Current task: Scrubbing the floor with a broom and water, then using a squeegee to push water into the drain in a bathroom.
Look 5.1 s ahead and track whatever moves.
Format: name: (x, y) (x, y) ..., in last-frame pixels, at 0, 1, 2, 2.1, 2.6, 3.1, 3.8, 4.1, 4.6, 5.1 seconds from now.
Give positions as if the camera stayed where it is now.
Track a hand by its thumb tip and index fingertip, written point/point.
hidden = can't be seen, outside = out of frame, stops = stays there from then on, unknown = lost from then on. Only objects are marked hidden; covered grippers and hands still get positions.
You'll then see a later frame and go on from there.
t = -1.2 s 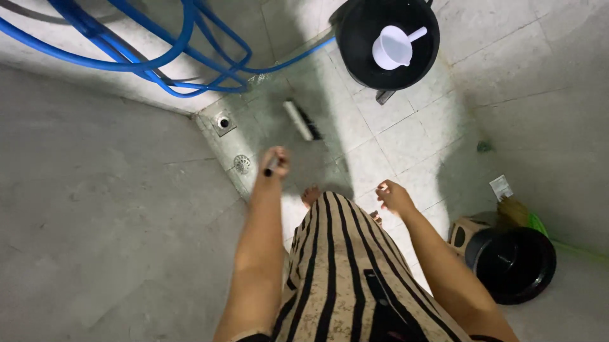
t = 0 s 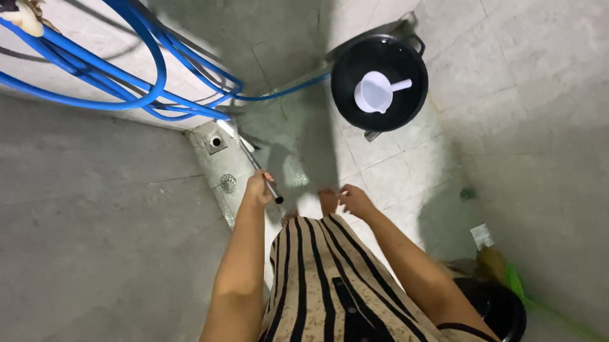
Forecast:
long-handled floor brush with white squeegee head: (251, 159) (239, 153) (193, 167) (186, 174) (287, 149) (207, 176) (228, 173) (254, 170) (414, 255) (404, 227)
left hand: (264, 168)/(268, 170) (226, 213)/(229, 210) (159, 224)/(169, 223) (163, 221)/(172, 220) (181, 204)/(189, 200) (176, 217)/(183, 213) (175, 221)/(181, 217) (195, 213)/(202, 208) (278, 214)/(284, 209) (310, 197)/(312, 193)
right hand: (336, 194)/(337, 194) (256, 187)/(257, 184) (229, 215)/(229, 207) (227, 203)/(226, 200) (288, 199)/(301, 183) (227, 208)/(235, 198) (231, 227)/(240, 215) (282, 213)/(285, 204) (373, 267)/(369, 268) (402, 261)/(398, 263)

